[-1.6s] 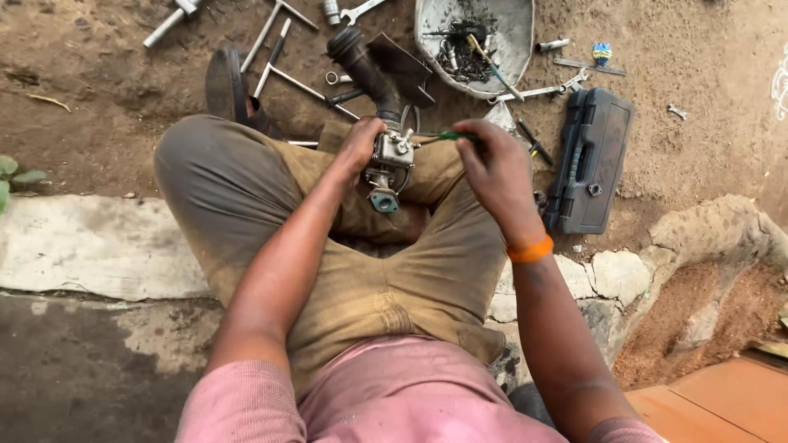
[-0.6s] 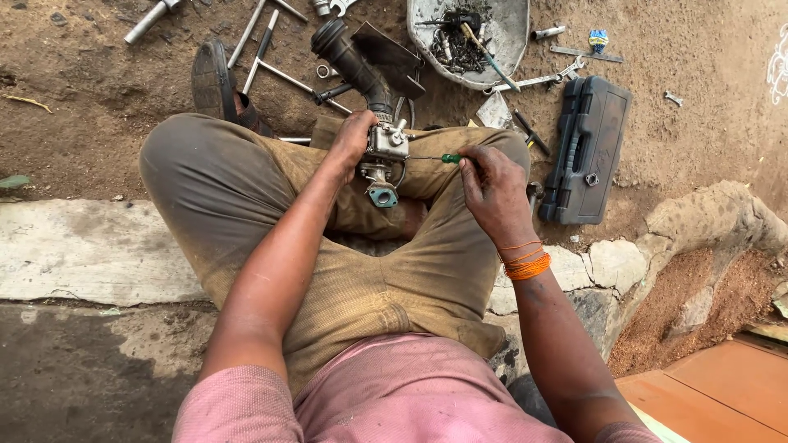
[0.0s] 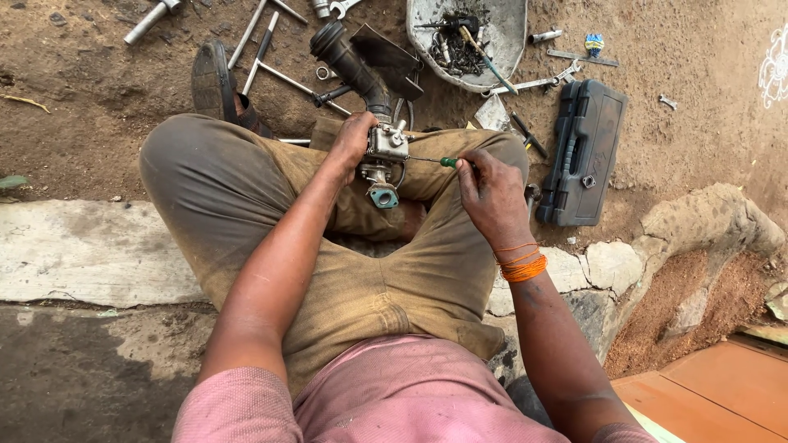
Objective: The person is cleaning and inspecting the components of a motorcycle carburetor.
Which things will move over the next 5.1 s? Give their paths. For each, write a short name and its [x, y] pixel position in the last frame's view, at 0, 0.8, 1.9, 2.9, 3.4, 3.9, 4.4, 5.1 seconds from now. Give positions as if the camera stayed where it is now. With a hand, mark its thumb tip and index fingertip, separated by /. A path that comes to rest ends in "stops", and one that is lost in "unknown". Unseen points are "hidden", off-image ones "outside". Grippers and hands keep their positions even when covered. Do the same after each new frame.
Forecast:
carburetor with black intake hose: [382, 123] [384, 127] [384, 129] [382, 125] [384, 128] [383, 127] [382, 131] [389, 137]
green-handled screwdriver: [446, 161] [444, 159] [443, 159] [445, 159] [445, 162] [445, 161] [430, 173] [418, 182]
left hand: [374, 120]/[379, 127] [376, 124]/[381, 128] [375, 127]/[380, 129] [374, 124]/[377, 129] [375, 124]/[379, 127] [374, 125]/[376, 129] [373, 125]/[378, 132] [392, 128]/[371, 135]
right hand: [457, 159]/[462, 159] [450, 147]/[456, 127] [450, 156]/[449, 141] [437, 154]/[443, 139] [443, 153]/[446, 142] [437, 154]/[447, 144] [435, 182]/[435, 170] [430, 186]/[436, 179]

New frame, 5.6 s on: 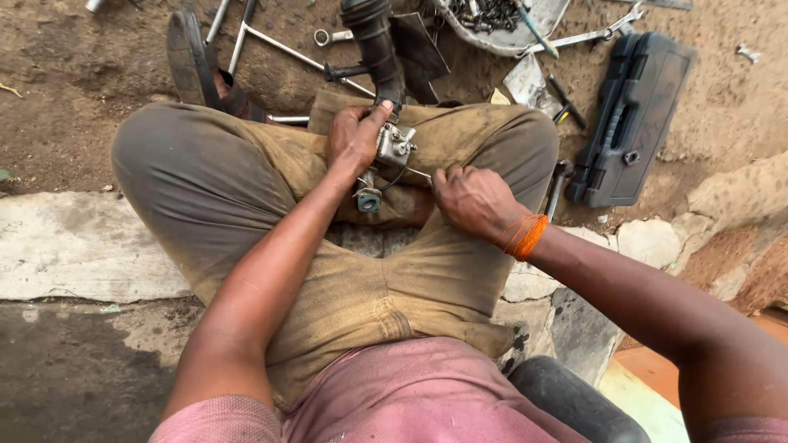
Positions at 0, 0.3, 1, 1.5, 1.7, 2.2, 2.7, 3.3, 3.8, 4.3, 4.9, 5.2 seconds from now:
carburetor with black intake hose: [390, 121] [393, 122] [392, 120] [397, 120] [396, 121] [396, 122] [399, 124] [406, 112] [406, 117] stops
green-handled screwdriver: [430, 176] [430, 171] [447, 180] [452, 153] [450, 153] [439, 146] [440, 146] [451, 138] [433, 142] [428, 137] stops
left hand: [390, 103]/[381, 123] [391, 100]/[387, 123] [391, 105]/[393, 112] [392, 106]/[392, 125] [391, 107]/[390, 123] [392, 110]/[389, 126] [395, 102]/[394, 123] [402, 104]/[399, 121] [406, 108]/[400, 123] [406, 108]/[399, 122] [405, 104]/[388, 127] [407, 102]/[390, 127]
right hand: [443, 187]/[454, 182] [434, 173]/[449, 180] [448, 185]/[454, 173] [457, 162]/[455, 153] [454, 164]/[452, 154] [452, 159]/[455, 150] [448, 154]/[460, 154] [456, 156]/[459, 142] [438, 156]/[437, 138] [439, 146]/[436, 135] [442, 144]/[456, 139] [435, 146]/[451, 144]

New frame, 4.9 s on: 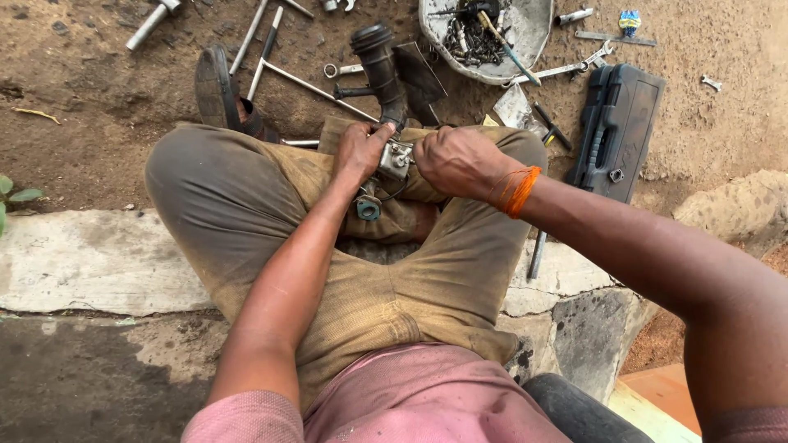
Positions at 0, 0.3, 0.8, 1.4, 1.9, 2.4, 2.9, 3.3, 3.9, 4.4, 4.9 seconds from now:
carburetor with black intake hose: [394, 135] [396, 140] [398, 130] [398, 133] [397, 135] [400, 133] [397, 134] [392, 135] [398, 127] [377, 122] [383, 102]
green-handled screwdriver: [412, 144] [417, 145] [425, 147] [410, 171] [407, 171] [410, 170] [408, 166] [423, 189] [446, 223] [464, 250] [489, 341]
left hand: [392, 125]/[378, 147] [394, 122]/[379, 146] [387, 116]/[378, 139] [373, 104]/[374, 140] [372, 106]/[378, 144] [373, 105]/[379, 137] [372, 105]/[378, 138] [370, 114]/[370, 130] [373, 124]/[375, 125] [358, 109]/[375, 139] [389, 101]/[407, 111]
right hand: [428, 155]/[441, 150] [422, 157]/[437, 155] [426, 161]/[437, 149] [420, 182]/[415, 167] [415, 185]/[413, 176] [416, 184]/[414, 171] [416, 180]/[417, 171] [411, 174]/[426, 176] [411, 168]/[422, 170] [470, 259]/[475, 248] [488, 305]/[487, 293]

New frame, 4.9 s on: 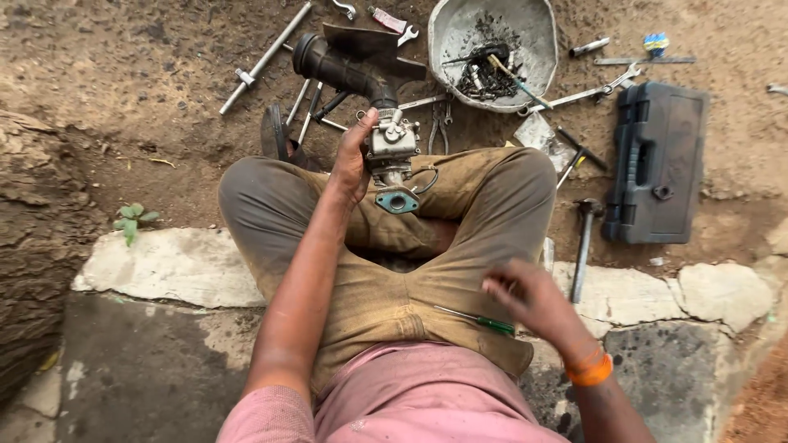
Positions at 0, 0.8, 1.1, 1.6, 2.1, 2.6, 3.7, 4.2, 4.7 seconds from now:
carburetor with black intake hose: [388, 119] [315, 110] [316, 114] [329, 106] [359, 92] stops
yellow patterned cloth: [474, 123] [474, 123] [474, 123] [474, 123] [474, 123] [474, 123] [544, 182] [593, 205] [476, 229]
small dark metal part: hidden hidden hidden hidden [500, 54] [475, 88] hidden hidden [485, 240]
left hand: [368, 110]/[392, 119] [338, 106]/[340, 107] [339, 120]/[322, 114] [359, 114]/[344, 93] [348, 117]/[335, 96] [335, 127]/[322, 108] [416, 201]/[411, 184] [522, 201]/[533, 200] [474, 237]/[477, 232]
right hand: [485, 292]/[486, 282] [577, 240]/[581, 238] [562, 149]/[568, 148] [476, 93]/[463, 93] [506, 54]/[507, 52] [476, 91]/[478, 90] [539, 199]/[539, 203] [557, 266]/[550, 262] [480, 254]/[471, 244]

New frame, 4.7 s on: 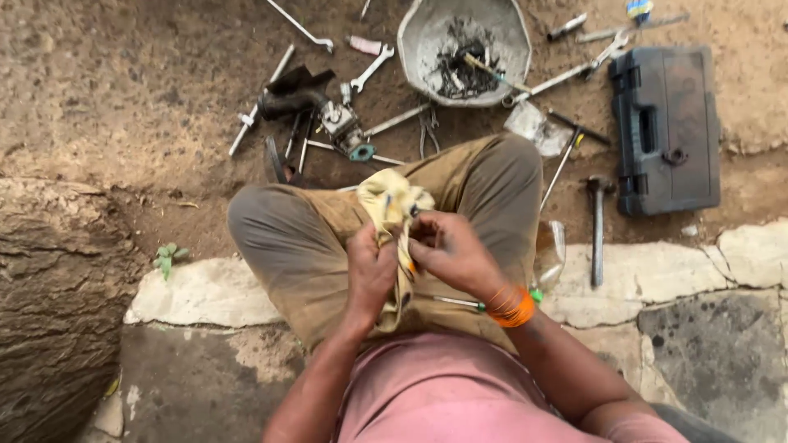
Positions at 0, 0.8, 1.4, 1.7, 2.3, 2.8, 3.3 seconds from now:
yellow patterned cloth: [394, 221] [397, 235] [422, 237] [411, 236] [406, 216] hidden hidden
small dark metal part: [414, 229] [417, 223] [419, 218] [413, 218] [423, 209] hidden hidden
left hand: [401, 229]/[409, 223] [374, 203]/[395, 201] [411, 215]/[419, 206] [395, 203]/[408, 217] [405, 222]/[409, 207] unknown
right hand: [409, 243]/[404, 236] [409, 237]/[408, 178] [435, 196]/[454, 219] [413, 236]/[410, 213] [427, 210]/[422, 218] [542, 184]/[537, 186] [717, 201]/[750, 217]

